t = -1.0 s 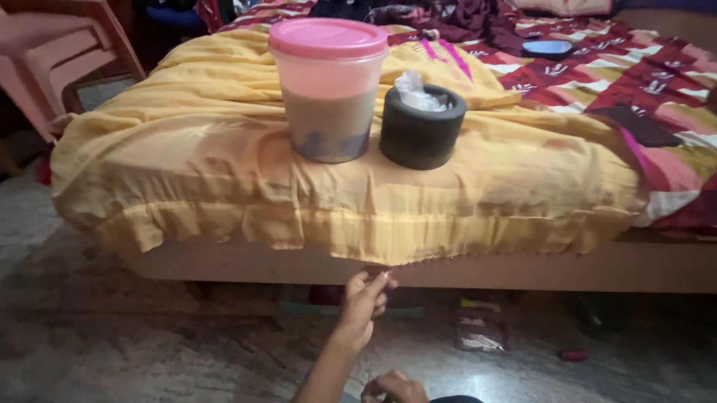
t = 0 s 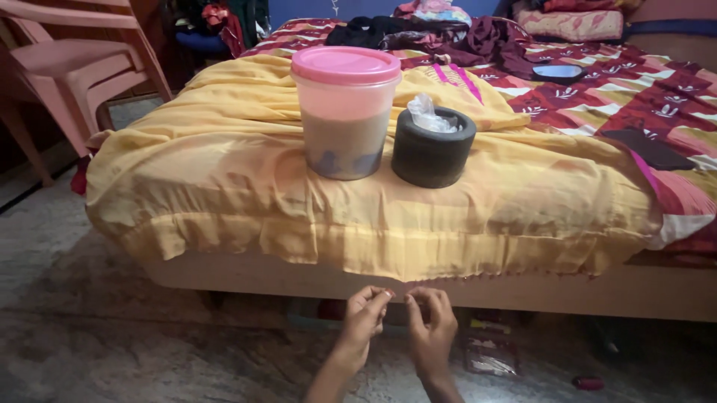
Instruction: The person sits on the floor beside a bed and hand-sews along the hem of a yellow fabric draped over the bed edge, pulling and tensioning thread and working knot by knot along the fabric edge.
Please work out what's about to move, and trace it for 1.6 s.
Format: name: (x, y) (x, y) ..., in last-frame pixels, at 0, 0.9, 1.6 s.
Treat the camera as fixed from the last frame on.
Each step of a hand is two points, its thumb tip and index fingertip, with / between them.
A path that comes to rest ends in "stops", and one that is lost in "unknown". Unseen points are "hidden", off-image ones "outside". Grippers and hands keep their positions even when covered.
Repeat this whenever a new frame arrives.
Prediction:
thin red sewing thread: (399, 296) (414, 283) (402, 284)
left hand: (388, 292)/(389, 297) (410, 290)/(409, 288) (397, 284)/(399, 285)
right hand: (409, 298)/(410, 294) (419, 284)/(416, 285) (407, 293)/(405, 286)

